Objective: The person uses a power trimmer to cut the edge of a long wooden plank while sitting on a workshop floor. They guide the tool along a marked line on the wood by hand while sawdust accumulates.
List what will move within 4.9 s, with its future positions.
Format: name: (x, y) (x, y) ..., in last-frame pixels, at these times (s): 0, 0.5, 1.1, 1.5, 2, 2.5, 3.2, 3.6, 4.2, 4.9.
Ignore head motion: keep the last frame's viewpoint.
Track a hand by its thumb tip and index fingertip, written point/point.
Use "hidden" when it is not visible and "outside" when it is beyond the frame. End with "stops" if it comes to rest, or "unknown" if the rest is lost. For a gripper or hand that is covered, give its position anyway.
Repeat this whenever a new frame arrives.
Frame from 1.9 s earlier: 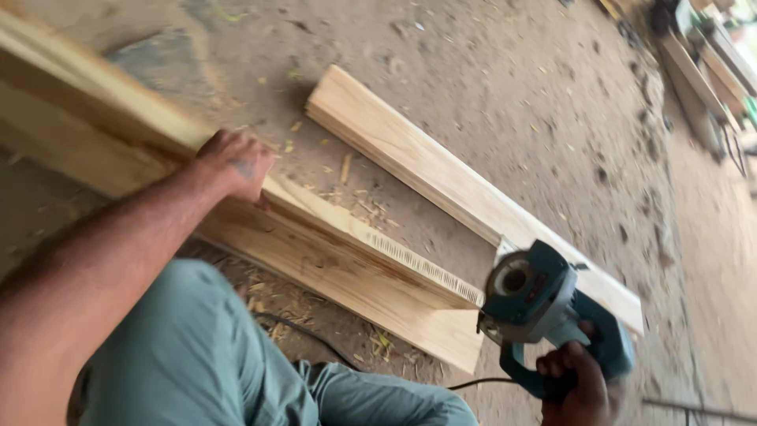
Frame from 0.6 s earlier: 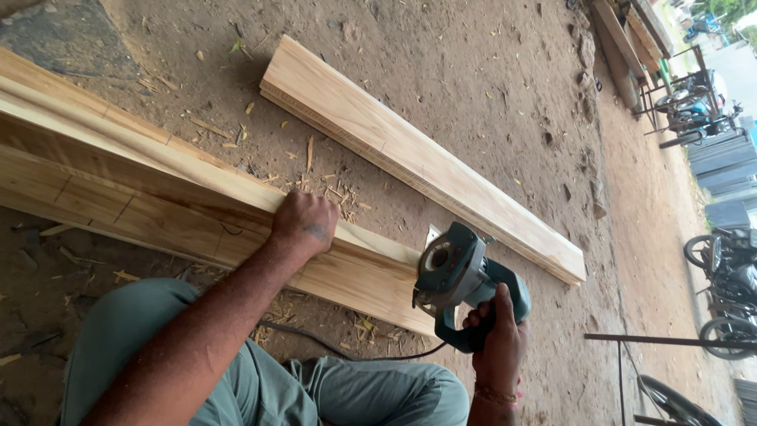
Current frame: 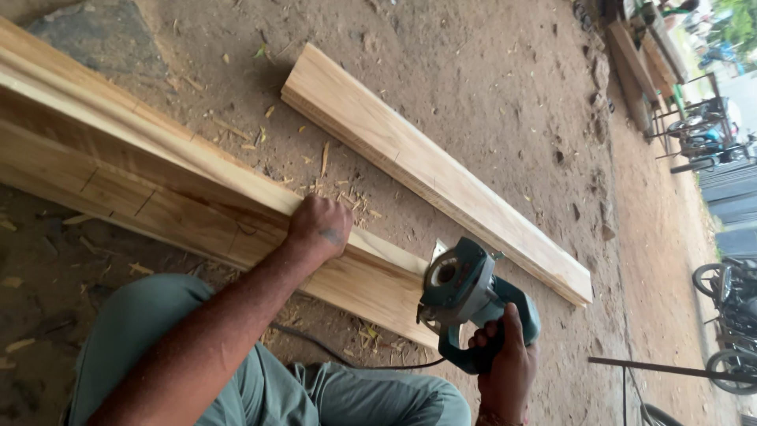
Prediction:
teal handheld power saw: (473, 301) (469, 288) (473, 294) (468, 290) (463, 288) (462, 288) (459, 282) (457, 278) (452, 286) (449, 281)
left hand: (332, 219)/(322, 228) (331, 221)/(322, 229) (339, 223)/(329, 229) (342, 226)/(333, 227) (342, 221)/(334, 228) (342, 228)/(334, 229) (344, 224)/(335, 225) (345, 223)/(338, 225) (343, 225)/(335, 225) (339, 225)/(330, 223)
right hand: (512, 304)/(501, 315) (511, 298)/(500, 306) (514, 299)/(502, 305) (509, 298)/(498, 308) (505, 291)/(494, 303) (503, 293)/(493, 300) (501, 290)/(487, 297) (498, 289)/(486, 297) (493, 288)/(482, 295) (490, 282)/(477, 287)

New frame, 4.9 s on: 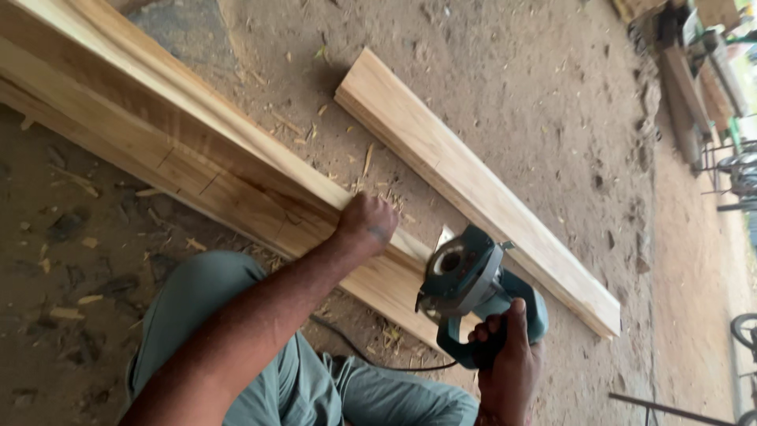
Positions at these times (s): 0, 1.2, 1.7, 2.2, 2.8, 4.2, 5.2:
teal handheld power saw: (477, 293) (473, 283) (473, 294) (467, 278) (467, 266) (476, 275) (540, 338)
long wooden plank with notched edge: (292, 187) (291, 187) (251, 166) (240, 170) (240, 154) (266, 159) (223, 152)
left hand: (371, 226)/(362, 223) (380, 231)/(374, 229) (328, 221)/(314, 191) (327, 226)/(315, 188) (325, 214)/(314, 189) (342, 203)/(332, 178) (311, 220)/(286, 174)
right hand: (519, 300)/(504, 304) (518, 298)/(506, 304) (516, 299)/(503, 303) (514, 292)/(498, 301) (519, 285)/(501, 300) (533, 285)/(513, 297) (589, 362)/(570, 354)

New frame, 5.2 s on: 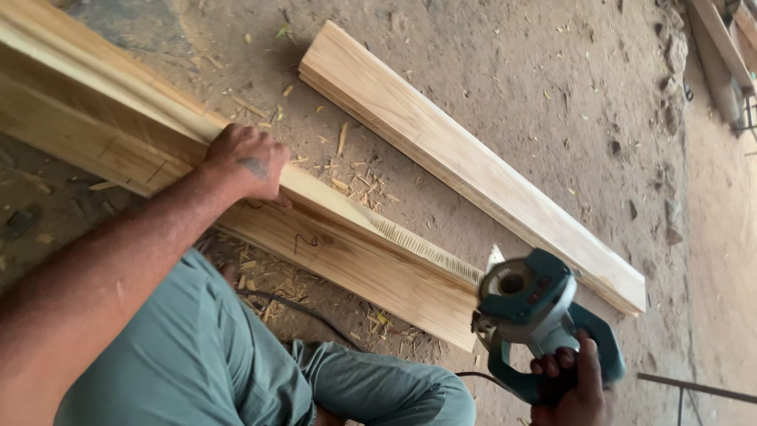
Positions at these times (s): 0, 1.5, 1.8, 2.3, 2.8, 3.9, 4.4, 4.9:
teal handheld power saw: (542, 322) (503, 322) (501, 329) (497, 325) (478, 305) (471, 281) (467, 270) (466, 272)
long wooden plank with notched edge: (195, 144) (241, 172) (238, 170) (239, 168) (185, 134) (230, 148) stops
left hand: (291, 208)/(263, 163) (246, 186)/(239, 132) (237, 185)/(230, 135) (237, 181)/(229, 140) (278, 195)/(269, 143) (322, 210)/(292, 172) (317, 201)/(299, 171) (316, 196)/(299, 170)
right hand: (594, 346)/(575, 339) (486, 335)/(479, 322) (483, 352)/(478, 328) (478, 350)/(470, 332) (465, 323)/(456, 324) (520, 287)/(502, 298) (513, 276)/(497, 289) (509, 280)/(493, 291)

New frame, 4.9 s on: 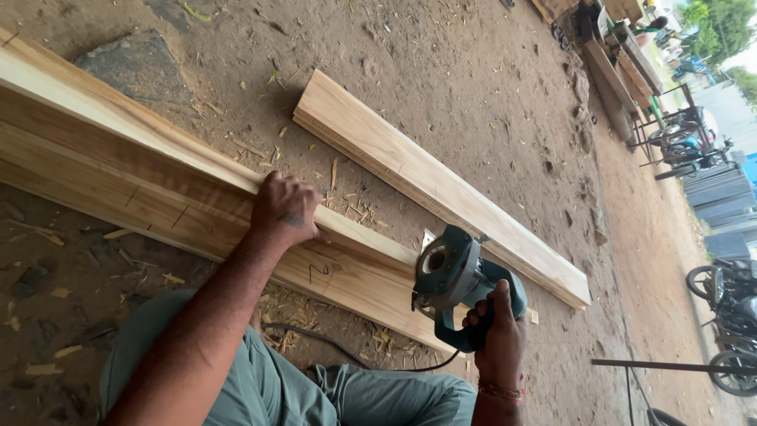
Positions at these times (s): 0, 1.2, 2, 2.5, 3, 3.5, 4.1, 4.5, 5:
teal handheld power saw: (465, 284) (462, 273) (457, 281) (455, 278) (448, 273) (452, 274) (447, 273) (445, 273) (431, 257)
long wooden plank with notched edge: (233, 193) (236, 187) (238, 201) (243, 197) (238, 199) (247, 191) (247, 196) (249, 195) (239, 193)
left hand: (320, 232)/(302, 210) (331, 238)/(308, 209) (329, 229)/(307, 211) (326, 228)/(304, 215) (324, 229)/(303, 213) (333, 235)/(307, 208) (329, 219)/(313, 209) (327, 219)/(312, 212) (327, 230)/(306, 213)
right hand: (503, 286)/(490, 297) (504, 286)/(490, 302) (499, 280)/(486, 294) (502, 281)/(487, 294) (492, 273)/(479, 289) (497, 273)/(481, 287) (492, 270)/(477, 284) (492, 267)/(474, 281) (479, 260)/(467, 275)

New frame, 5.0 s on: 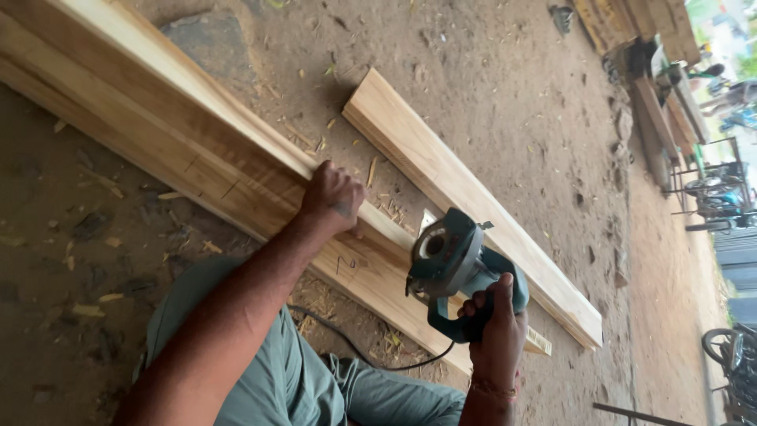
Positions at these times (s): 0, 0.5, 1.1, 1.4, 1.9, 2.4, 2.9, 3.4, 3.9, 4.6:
long wooden plank with notched edge: (284, 173) (291, 175) (290, 178) (291, 176) (297, 174) (291, 178) (275, 159) (270, 155) (279, 157) (283, 154)
left hand: (358, 226)/(342, 204) (354, 201)/(346, 205) (359, 208)/(347, 206) (364, 224)/(350, 208) (362, 211)/(349, 213) (357, 210)/(349, 211) (321, 192)/(320, 180) (323, 208)/(316, 177) (321, 193)/(316, 179) (322, 199)/(315, 176)
right hand: (510, 284)/(493, 296) (512, 283)/(495, 293) (508, 284)/(489, 295) (508, 282)/(491, 296) (510, 286)/(489, 295) (501, 276)/(483, 292) (506, 276)/(487, 287) (504, 272)/(486, 284) (508, 271)/(487, 282) (508, 262)/(486, 276)

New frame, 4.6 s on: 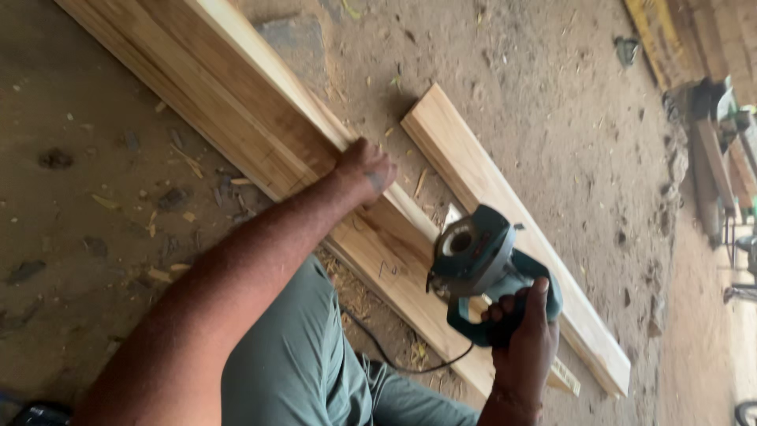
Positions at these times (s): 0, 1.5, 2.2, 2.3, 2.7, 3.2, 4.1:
teal handheld power saw: (488, 271) (470, 246) (568, 347) (567, 349) (552, 347) (538, 340) (532, 324)
long wooden plank with notched edge: (328, 151) (304, 142) (333, 183) (346, 194) (344, 197) (342, 202) (340, 202)
left hand: (360, 198)/(355, 175) (357, 200)/(351, 174) (388, 224)/(383, 210) (403, 247)/(400, 227) (392, 245)/(393, 230) (403, 249)/(392, 231) (399, 241)/(393, 231)
right hand: (545, 278)/(521, 290) (519, 259)/(498, 262) (607, 360)/(589, 356) (600, 363)/(581, 360) (582, 357)/(565, 360) (577, 350)/(557, 354) (564, 333)/(550, 344)

